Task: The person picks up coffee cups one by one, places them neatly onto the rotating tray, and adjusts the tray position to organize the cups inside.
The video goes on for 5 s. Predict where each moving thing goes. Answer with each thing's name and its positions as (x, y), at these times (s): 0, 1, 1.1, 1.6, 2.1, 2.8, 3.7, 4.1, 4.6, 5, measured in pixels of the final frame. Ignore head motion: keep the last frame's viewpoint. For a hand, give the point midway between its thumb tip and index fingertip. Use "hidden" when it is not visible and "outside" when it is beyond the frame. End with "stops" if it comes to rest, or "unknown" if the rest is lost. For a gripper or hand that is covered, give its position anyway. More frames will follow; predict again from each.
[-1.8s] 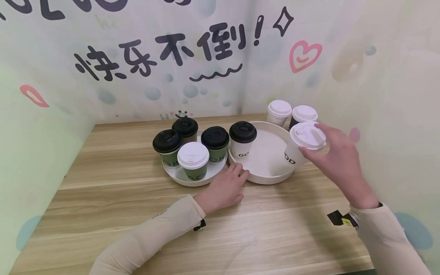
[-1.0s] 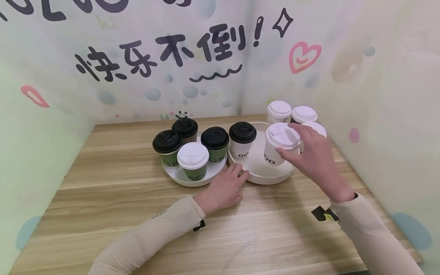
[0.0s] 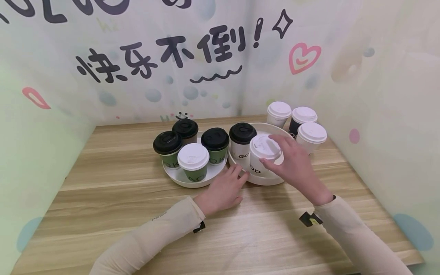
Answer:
white cup with black lid: (242, 143) (242, 143) (242, 143) (242, 143) (242, 143) (242, 143) (242, 141) (242, 141) (243, 136) (247, 130)
white cup with white lid: (263, 156) (258, 159) (258, 159) (258, 159) (258, 160) (259, 160) (258, 159) (256, 158) (250, 155) (245, 151)
right hand: (265, 149) (259, 155) (259, 155) (259, 155) (258, 155) (278, 163) (288, 174) (286, 176) (279, 181) (270, 185)

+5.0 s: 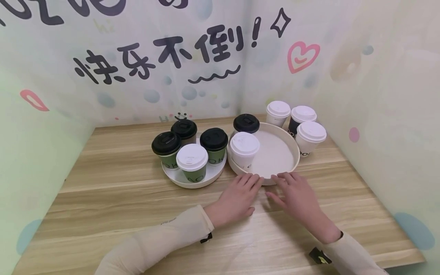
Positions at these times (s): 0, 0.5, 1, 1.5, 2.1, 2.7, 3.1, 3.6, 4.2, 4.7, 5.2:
left hand: (258, 193) (255, 191) (248, 186) stops
right hand: (269, 185) (274, 183) (272, 186) (271, 185) (275, 182) (296, 155) (305, 140) (310, 129) (311, 131) stops

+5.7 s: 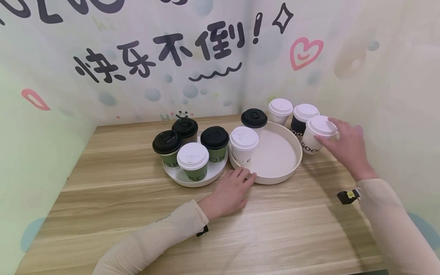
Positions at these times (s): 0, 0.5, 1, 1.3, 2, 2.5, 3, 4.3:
white cup with white lid: (317, 135) (317, 132) (317, 129) (311, 128) (291, 131) (279, 141) (274, 153) (268, 160)
right hand: (322, 129) (322, 124) (322, 122) (317, 122) (299, 126) (284, 138) (279, 149) (272, 160)

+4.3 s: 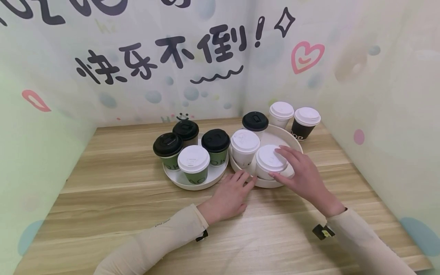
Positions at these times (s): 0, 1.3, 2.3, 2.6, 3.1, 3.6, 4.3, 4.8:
white cup with black lid: (255, 128) (255, 128) (259, 128) (260, 129) (268, 130) (273, 132) (282, 136) (286, 140)
white cup with white lid: (244, 149) (244, 149) (243, 146) (243, 145) (244, 136) (247, 131) (255, 128) (260, 127)
white cup with white lid: (269, 163) (270, 163) (265, 163) (263, 163) (253, 159) (246, 155) (243, 149) (242, 145)
left hand: (251, 191) (252, 191) (245, 187) (245, 188) (258, 198) (253, 195) (252, 191) (245, 187)
right hand: (273, 163) (273, 162) (294, 177) (293, 179) (281, 186) (278, 187) (270, 187) (282, 183)

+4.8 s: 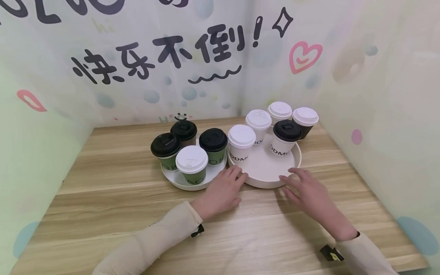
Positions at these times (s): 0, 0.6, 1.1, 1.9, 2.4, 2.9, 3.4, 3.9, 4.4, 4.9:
black cup with white lid: (304, 123) (304, 123) (304, 123) (304, 123) (304, 123) (304, 123) (303, 122) (304, 122) (308, 117) (312, 110)
right hand: (280, 183) (283, 182) (299, 155) (309, 108) (307, 103) (305, 106) (302, 114) (303, 113) (309, 107) (314, 99)

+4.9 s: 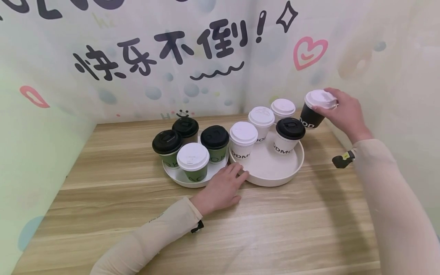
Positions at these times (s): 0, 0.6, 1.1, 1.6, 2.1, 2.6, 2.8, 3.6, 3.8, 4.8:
black cup with white lid: (316, 108) (320, 97) (319, 92) (312, 91) (299, 100) (288, 114) (283, 122) (270, 145) (267, 150) (263, 160)
right hand: (319, 97) (323, 86) (323, 81) (318, 82) (305, 92) (294, 109) (289, 118) (274, 143) (270, 148) (264, 158)

